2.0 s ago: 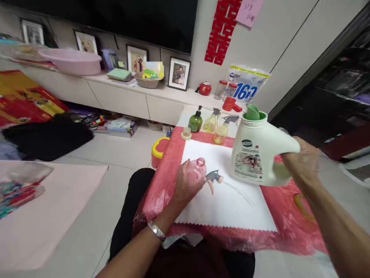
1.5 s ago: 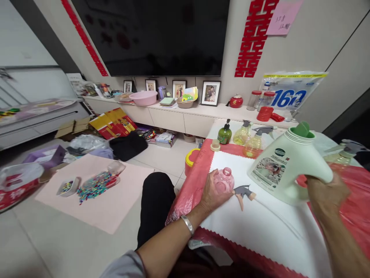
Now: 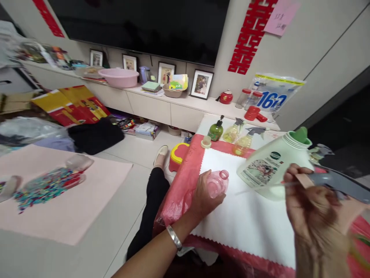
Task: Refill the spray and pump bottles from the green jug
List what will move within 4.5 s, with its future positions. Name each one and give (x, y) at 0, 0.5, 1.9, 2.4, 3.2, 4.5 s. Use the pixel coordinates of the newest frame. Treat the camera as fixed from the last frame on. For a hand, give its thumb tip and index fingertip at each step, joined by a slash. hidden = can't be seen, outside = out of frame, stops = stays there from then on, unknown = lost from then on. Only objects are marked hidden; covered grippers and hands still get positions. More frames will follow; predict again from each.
pink clear bottle: (217, 184) (218, 184) (223, 182) (225, 182) (229, 185) (228, 184)
grey and pink spray head: (338, 188) (305, 166) (237, 166) (235, 166) stops
left hand: (223, 195)/(212, 172) (222, 194)/(212, 171) (225, 196)/(218, 171) (206, 206)/(210, 196) (233, 175)/(228, 168) (233, 171)/(227, 169)
right hand: (309, 180)/(314, 175) (276, 161)/(276, 150) (230, 170)/(226, 164) (229, 173)/(227, 165) (237, 171)/(228, 168) (234, 174)/(232, 167)

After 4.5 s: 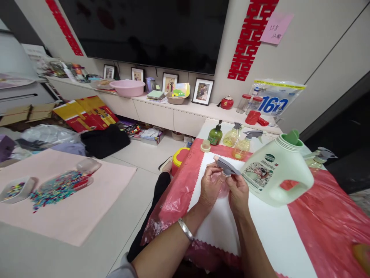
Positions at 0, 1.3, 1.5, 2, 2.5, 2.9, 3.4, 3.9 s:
grey and pink spray head: (227, 167) (227, 166) (227, 165) (228, 167) (226, 167) (227, 167) (227, 165) (239, 168)
left hand: (226, 173)/(221, 171) (222, 170)/(220, 170) (223, 171)/(219, 169) (221, 169)/(218, 166) (219, 168)/(217, 166) (210, 178)/(211, 172) (205, 191)/(211, 178) (220, 204)/(215, 175)
right hand: (227, 176)/(226, 169) (223, 177)/(225, 167) (228, 175)/(224, 165) (224, 176)/(223, 167) (224, 175)/(223, 169) (226, 175)/(223, 170) (210, 186)/(223, 173) (218, 192)/(229, 174)

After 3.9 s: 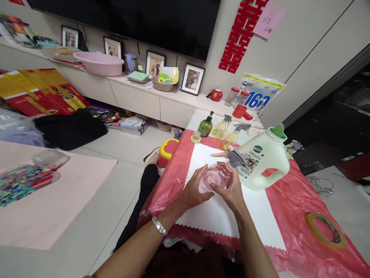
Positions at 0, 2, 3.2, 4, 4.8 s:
pink clear bottle: (217, 177) (296, 175) (294, 172) stops
grey and pink spray head: (235, 159) (312, 165) (309, 163) stops
yellow clear bottle: (231, 140) (231, 140) (229, 144) (210, 178) (213, 178)
grey and pale green spray head: (243, 127) (243, 127) (241, 127) (219, 161) (228, 164)
left hand: (212, 193)/(207, 166) (206, 194)/(211, 195) (237, 133)/(234, 131) (213, 169)/(212, 163) (220, 184)/(212, 166)
right hand: (212, 182)/(221, 164) (286, 176)/(297, 172) unknown

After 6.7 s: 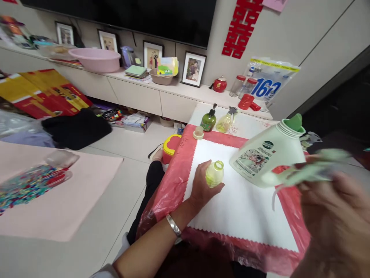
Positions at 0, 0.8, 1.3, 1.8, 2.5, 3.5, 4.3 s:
pale green detergent jug: (269, 154) (269, 154) (277, 159) (296, 189) (293, 185) hidden (296, 182)
grey and pale green spray head: (315, 167) (233, 191) stops
right hand: (290, 180)/(291, 165) (283, 173)/(289, 168) (291, 162)/(296, 160) (325, 179)/(312, 165) (318, 179)/(305, 166) unknown

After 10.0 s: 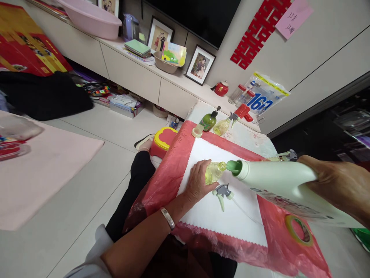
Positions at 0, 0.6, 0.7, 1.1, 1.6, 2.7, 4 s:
pale green detergent jug: (286, 188) (286, 188) (286, 188) (286, 187) (286, 188) hidden (250, 162)

